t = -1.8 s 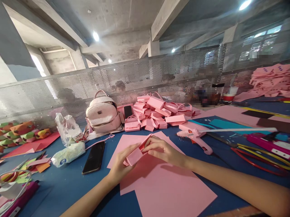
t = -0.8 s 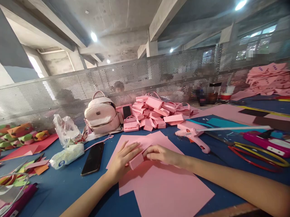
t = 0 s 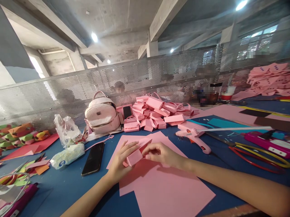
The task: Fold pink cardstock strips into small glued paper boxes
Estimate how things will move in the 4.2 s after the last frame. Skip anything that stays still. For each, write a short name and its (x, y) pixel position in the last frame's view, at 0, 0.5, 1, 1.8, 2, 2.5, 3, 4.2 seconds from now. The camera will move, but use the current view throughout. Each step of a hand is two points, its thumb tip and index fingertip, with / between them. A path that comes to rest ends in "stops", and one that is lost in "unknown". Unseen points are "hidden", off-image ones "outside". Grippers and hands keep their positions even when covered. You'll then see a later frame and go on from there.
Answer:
folded pink paper box: (138, 154) (139, 154) (138, 152) (137, 144) stops
left hand: (133, 160)/(140, 146) (134, 161)/(142, 147) (134, 159)/(140, 146) (131, 151)/(131, 141) (131, 151)/(132, 144) (128, 150)/(128, 142) stops
right hand: (144, 157)/(142, 157) (146, 157)/(147, 158) (147, 153)/(147, 156) (147, 145)/(145, 134) (147, 145)/(148, 144) (151, 141)/(156, 143) stops

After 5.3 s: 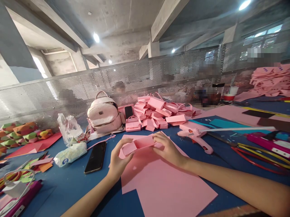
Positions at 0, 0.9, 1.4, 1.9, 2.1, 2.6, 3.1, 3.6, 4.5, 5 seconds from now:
folded pink paper box: (140, 146) (140, 147) (139, 154) (139, 154) (140, 154) (139, 151) (134, 146) (134, 146) (141, 144) (138, 142)
left hand: (133, 150)/(132, 142) (137, 153)/(135, 144) (141, 160)/(140, 149) (142, 160)/(141, 149) (143, 162)/(141, 147) (135, 158)/(143, 155) (133, 154)/(137, 155) (133, 154)/(138, 156) (135, 150)/(132, 139) (130, 147)/(128, 141)
right hand: (152, 145)/(155, 147) (151, 147)/(152, 143) (144, 159)/(141, 158) (145, 159)/(142, 159) (145, 158)/(144, 159) (145, 159)/(145, 163) (137, 150)/(140, 153) (138, 151)/(139, 149) (147, 133)/(142, 134) (151, 139)/(148, 142)

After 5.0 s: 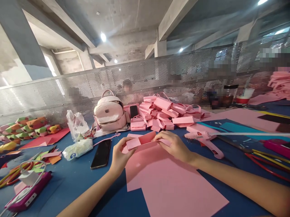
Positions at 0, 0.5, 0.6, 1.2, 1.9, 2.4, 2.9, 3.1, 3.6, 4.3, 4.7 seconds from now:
folded pink paper box: (144, 142) (144, 143) (144, 143) (145, 143) (148, 143) (145, 141) (148, 143) (148, 143) (147, 145) (146, 148) (147, 148)
left hand: (136, 147)/(134, 140) (135, 145)/(134, 139) (134, 145)/(134, 139) (134, 145)/(133, 138) (137, 144)/(142, 144) (134, 141)/(137, 142) (131, 141)/(131, 138) (129, 140)/(129, 141) (127, 138)/(129, 139) (128, 138)/(130, 139) (131, 142)/(132, 140)
right hand: (158, 140)/(155, 142) (158, 139)/(156, 141) (159, 139)/(156, 140) (159, 138)/(157, 139) (159, 134)/(157, 130) (157, 141)/(153, 135) (157, 136)/(156, 135) (157, 137)/(156, 136) (156, 138)/(155, 137) (156, 140)/(154, 140) (156, 140)/(154, 139)

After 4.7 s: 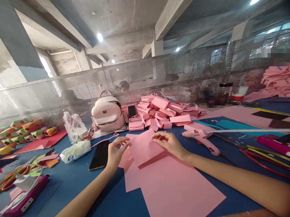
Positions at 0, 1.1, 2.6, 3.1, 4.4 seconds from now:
folded pink paper box: (145, 148) (144, 148) (146, 147) (144, 146) (138, 145)
left hand: (129, 142)/(130, 140) (124, 138)/(123, 144) (84, 181)/(92, 177) (135, 146)/(131, 134) (125, 145)/(124, 147)
right hand: (154, 139)/(152, 139) (154, 139)/(153, 140) (154, 137)/(153, 138) (157, 142)/(155, 145) (155, 148)/(159, 150)

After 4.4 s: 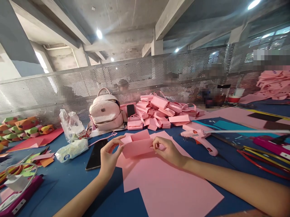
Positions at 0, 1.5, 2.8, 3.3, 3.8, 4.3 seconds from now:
folded pink paper box: (137, 145) (139, 148) (153, 155) (160, 163) (157, 157) (155, 145)
left hand: (124, 144)/(123, 146) (97, 199)/(100, 170) (145, 157)/(152, 159) (147, 152)/(151, 155) (142, 146)/(147, 148) (139, 137)/(140, 130)
right hand: (155, 147)/(158, 150) (152, 143)/(155, 145) (168, 144)/(156, 144) (162, 166)/(155, 154) (162, 149)/(156, 145) (160, 146)/(170, 146)

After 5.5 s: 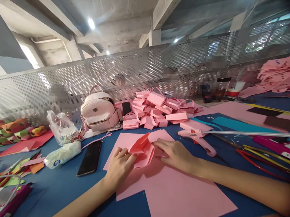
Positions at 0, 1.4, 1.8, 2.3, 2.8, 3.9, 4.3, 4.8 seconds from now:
folded pink paper box: (142, 151) (136, 137) (136, 139) (135, 139) (135, 140) stops
left hand: (128, 157)/(134, 162) (129, 140)/(129, 137) (129, 143)/(126, 135) (129, 148)/(133, 145) (132, 149)/(133, 140) (132, 148)/(133, 148) (132, 149)/(132, 151) (133, 150)/(131, 151)
right hand: (158, 153)/(152, 146) (143, 137)/(149, 139) (142, 137)/(145, 134) (144, 145)/(138, 138) (143, 145)/(138, 137) (143, 144)/(141, 144) (143, 145)/(142, 147) (142, 146)/(142, 146)

